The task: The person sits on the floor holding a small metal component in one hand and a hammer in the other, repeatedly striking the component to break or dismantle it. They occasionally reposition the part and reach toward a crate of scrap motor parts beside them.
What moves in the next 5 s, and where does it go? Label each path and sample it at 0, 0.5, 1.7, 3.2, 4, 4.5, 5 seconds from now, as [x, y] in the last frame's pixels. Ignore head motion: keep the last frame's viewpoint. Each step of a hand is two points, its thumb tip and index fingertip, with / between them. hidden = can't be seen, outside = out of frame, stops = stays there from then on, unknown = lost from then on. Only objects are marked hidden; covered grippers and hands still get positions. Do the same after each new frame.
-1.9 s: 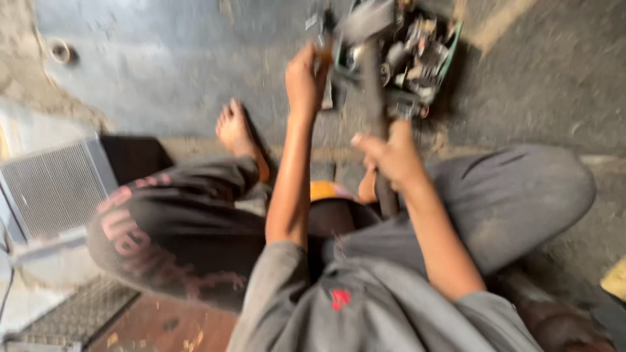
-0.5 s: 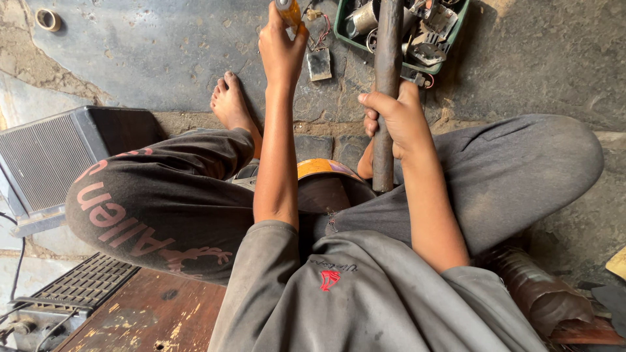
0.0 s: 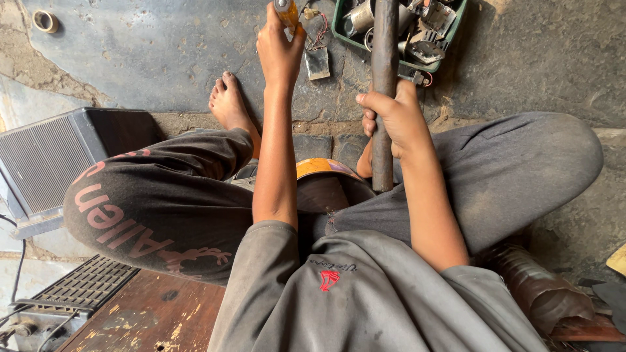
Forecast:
wooden-handled hammer: [384, 64] [354, 61] [370, 10] [369, 59] [369, 40] [351, 58] [379, 67]
orange-handled screwdriver: [288, 17] [288, 18] [282, 13] [286, 21] [296, 12] [274, 17] [292, 17]
left hand: [299, 26]/[278, 2] [302, 21]/[281, 6] [310, 17]/[294, 6] [304, 15]/outside [314, 11]/outside [301, 8]/outside [305, 9]/[291, 2]
right hand: [361, 96]/[374, 96] [340, 102]/[348, 103] [360, 94]/[371, 87] [350, 96]/[362, 92] [345, 101]/[365, 77] [338, 102]/[354, 83] [355, 103]/[368, 97]

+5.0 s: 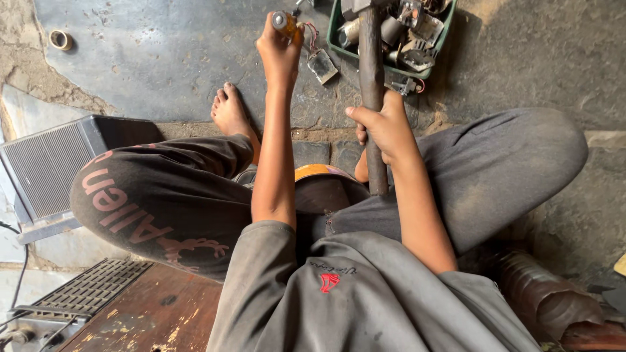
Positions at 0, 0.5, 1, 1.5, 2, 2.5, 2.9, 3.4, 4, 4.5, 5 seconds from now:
wooden-handled hammer: [371, 73] [381, 78] [367, 76] [357, 70] [414, 73] [392, 87] [405, 95] [373, 51] [378, 28] outside outside
orange-handled screwdriver: [286, 27] [302, 30] [305, 25] [304, 43] [313, 48] [335, 139] [335, 139] [335, 139] [344, 121] outside outside
small metal component with wires: [321, 66] [321, 66] [321, 66] [321, 66] [321, 66] [321, 66] [316, 58] [303, 90] [306, 101] stops
left hand: [302, 26]/[289, 20] [315, 30]/[304, 24] [321, 29]/[312, 21] [323, 43]/[317, 24] [322, 46]/[301, 25] [319, 101]/[301, 87] [326, 86]/[325, 62] [317, 139]/[319, 106] [336, 119]/[335, 106] outside outside
right hand: [349, 108]/[362, 103] [357, 110]/[369, 101] [347, 113]/[359, 104] [349, 103]/[357, 86] [385, 104]/[392, 100] [370, 132]/[374, 123] [377, 150]/[379, 129] [349, 96]/[353, 85] [361, 79]/[374, 67] outside [426, 0]/outside

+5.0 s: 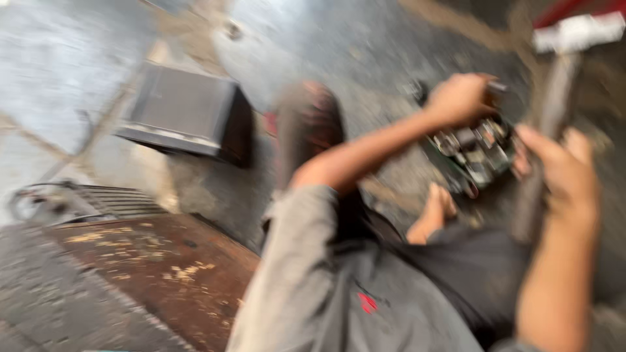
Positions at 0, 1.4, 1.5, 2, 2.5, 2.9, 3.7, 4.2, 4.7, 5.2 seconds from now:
wooden-handled hammer: [553, 112] [493, 134] [493, 134] [486, 132] [483, 128] [470, 135] [428, 150] [437, 148] [461, 151] [445, 150]
orange-handled screwdriver: [492, 93] hidden hidden hidden hidden [438, 138] [419, 133] [431, 138] [435, 123] [441, 117]
left hand: [493, 112]/[493, 82] [414, 139]/[417, 135] [414, 139]/[416, 134] [417, 141]/[419, 134] [416, 139]/[418, 133] [417, 147]/[416, 132] [407, 151]/[406, 140] [412, 155]/[413, 139] [416, 151]/[410, 135] [416, 149]/[410, 132]
right hand: [521, 132]/[528, 135] [481, 128]/[479, 134] [480, 127]/[480, 133] [471, 130]/[470, 136] [467, 132]/[468, 135] [446, 148]/[453, 148] [424, 182]/[439, 173] [418, 174]/[431, 163] [437, 165]/[445, 167] [426, 167]/[435, 170]

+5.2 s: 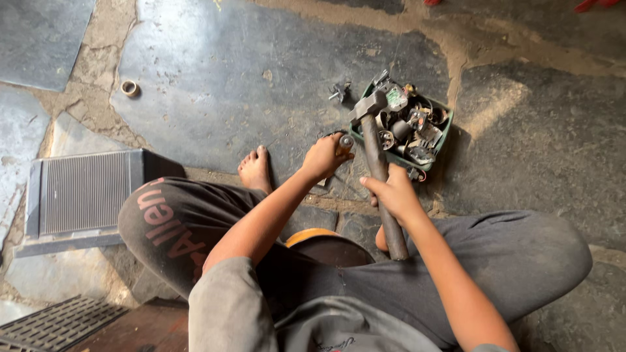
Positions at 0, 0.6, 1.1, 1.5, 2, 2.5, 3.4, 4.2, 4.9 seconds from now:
orange-handled screwdriver: [345, 145] [346, 141] [345, 144] [333, 158] [333, 137] [330, 129] [327, 130] [324, 123] [321, 123]
left hand: [353, 157]/[342, 142] [354, 156]/[343, 142] [346, 160]/[343, 148] [341, 168]/[337, 157] [337, 148]/[335, 134] [332, 138]/[329, 122] [329, 131]/[324, 122] [339, 126]/[331, 113] [338, 125]/[329, 112]
right hand: [362, 179]/[372, 178] [361, 179]/[369, 180] [361, 180]/[371, 181] [362, 180]/[371, 181] [361, 183]/[370, 183] [362, 184]/[371, 183] [362, 181]/[370, 180] [361, 173]/[370, 175] [360, 167]/[370, 166]

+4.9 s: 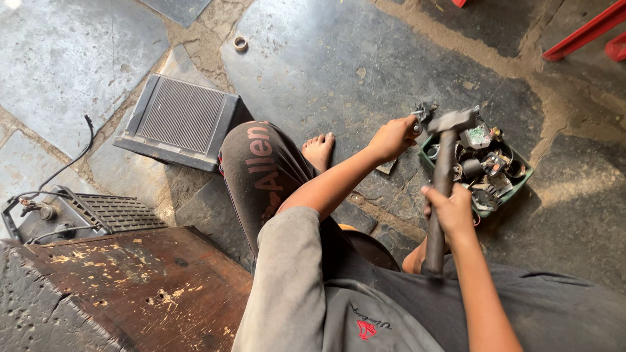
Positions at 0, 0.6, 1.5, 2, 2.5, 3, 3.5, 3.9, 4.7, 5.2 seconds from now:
wooden-handled hammer: [443, 176] [499, 158] [512, 160] [504, 160] [471, 162] [472, 156] [420, 169] [487, 188] [594, 232] [569, 220]
orange-handled screwdriver: [415, 130] [414, 132] [416, 131] [422, 137] [419, 136] [421, 141] [465, 175] [465, 175] [465, 175] [445, 173]
left hand: [415, 142]/[411, 127] [416, 142]/[411, 128] [410, 142]/[412, 127] [408, 145]/[406, 131] [412, 146]/[409, 132] [414, 151]/[411, 136] [391, 156]/[389, 151] [378, 184]/[382, 173] [422, 187]/[396, 173] [415, 194]/[413, 180]
right hand: [426, 187]/[434, 189] [477, 162]/[491, 163] [475, 164]/[488, 169] [471, 171]/[477, 174] [447, 180]/[455, 183] [456, 170]/[471, 176] [416, 191]/[438, 193] [464, 188]/[469, 193] [543, 243]/[550, 246] [523, 228]/[538, 230]

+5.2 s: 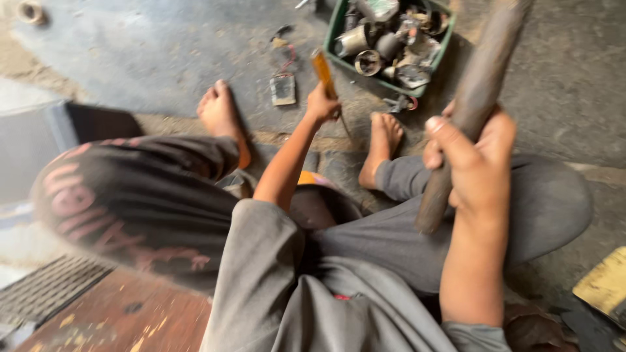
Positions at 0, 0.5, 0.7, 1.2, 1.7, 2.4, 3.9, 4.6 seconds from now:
wooden-handled hammer: [481, 88] [417, 55] [394, 57] [352, 86] [333, 114] [325, 112] [336, 72] [347, 46]
orange-handled screwdriver: [329, 88] [316, 108] [256, 118] [231, 81] [237, 89] [225, 85] [250, 71] [242, 80]
left hand: [341, 98]/[334, 82] [354, 45]/[344, 24] [338, 45]/[326, 20] [303, 43]/[283, 24] [323, 43]/[307, 20] [303, 34]/[298, 16] [297, 45]/[282, 36] [295, 52]/[283, 40]
right hand: [433, 120]/[452, 113] [386, 90]/[397, 79] [371, 93]/[380, 85] [334, 88]/[343, 97] [319, 112]/[325, 115] [311, 115]/[316, 118] [331, 79]/[335, 99] [338, 89]/[351, 75]

